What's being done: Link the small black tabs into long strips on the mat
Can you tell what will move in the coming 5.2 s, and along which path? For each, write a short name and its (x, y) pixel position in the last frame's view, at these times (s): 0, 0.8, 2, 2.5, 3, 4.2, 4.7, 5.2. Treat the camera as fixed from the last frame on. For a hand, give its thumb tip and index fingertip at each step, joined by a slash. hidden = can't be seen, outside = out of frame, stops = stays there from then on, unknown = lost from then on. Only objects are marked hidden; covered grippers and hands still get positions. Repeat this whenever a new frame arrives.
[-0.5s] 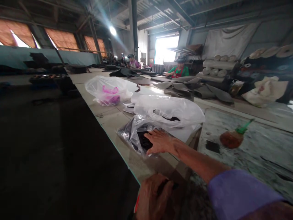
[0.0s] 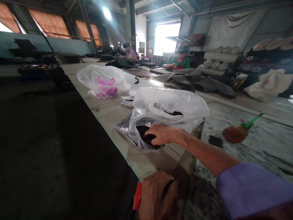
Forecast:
handful of black tabs: hidden (155, 135) (265, 187) outside outside outside (243, 206) (197, 143)
small black tab: hidden hidden hidden hidden hidden outside outside (253, 180)
left hand: (174, 182)/(176, 190) (175, 182)/(177, 189) (178, 106)/(173, 106) unknown

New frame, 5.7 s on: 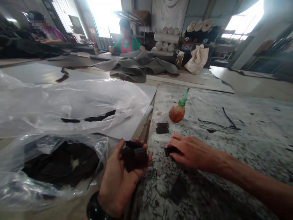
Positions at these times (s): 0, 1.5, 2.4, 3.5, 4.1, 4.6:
handful of black tabs: (135, 156) (136, 155) hidden (171, 162) (177, 170) (174, 170)
small black tab: (172, 151) (164, 147) stops
small black tab: hidden (182, 152) hidden (188, 152) stops
small black tab: hidden hidden hidden (201, 153) (198, 154) (195, 154)
small black tab: hidden hidden hidden hidden (193, 154) (210, 156)
right hand: (173, 153)/(171, 152) (185, 157)/(180, 151) (148, 166)/(139, 151) (200, 154)/(200, 155) (185, 158)/(185, 156) (218, 158)/(216, 158)

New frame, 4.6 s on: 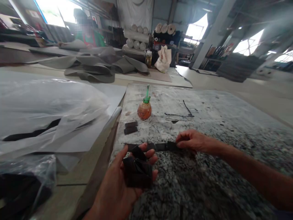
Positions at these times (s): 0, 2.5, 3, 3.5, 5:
handful of black tabs: (137, 169) (124, 159) (128, 163) (131, 166) (129, 163)
small black tab: (172, 145) (162, 145) (162, 145) (162, 145) (176, 144)
small black tab: hidden (270, 178) outside hidden hidden
left hand: (134, 149)/(144, 146) (119, 148)/(133, 144) unknown
right hand: (177, 146)/(176, 146) (290, 185)/(277, 179) unknown

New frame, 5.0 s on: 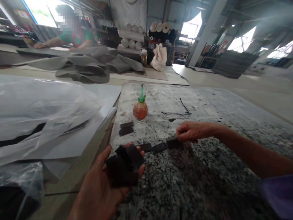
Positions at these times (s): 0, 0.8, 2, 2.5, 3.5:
handful of black tabs: (124, 166) (109, 160) (118, 170) (121, 168) (131, 180)
small black tab: (174, 144) (160, 148) (170, 144) stops
small black tab: hidden hidden (173, 138) (187, 142) hidden
left hand: (117, 150)/(127, 145) (94, 150)/(110, 143) (113, 151)/(126, 145) (115, 153)/(126, 148) (125, 153)/(139, 155)
right hand: (181, 141)/(184, 143) (162, 150)/(159, 147) (171, 138)/(170, 139) (185, 141)/(184, 143) (132, 160)/(131, 162)

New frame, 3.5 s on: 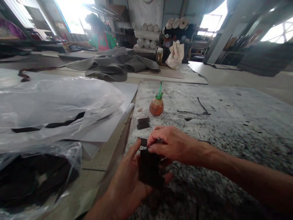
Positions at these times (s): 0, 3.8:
handful of black tabs: (151, 167) (191, 215)
small black tab: (157, 143) (221, 143)
left hand: (145, 143)/(157, 147) (192, 181)/(196, 174)
right hand: (152, 150)/(150, 151) (264, 158)/(249, 152)

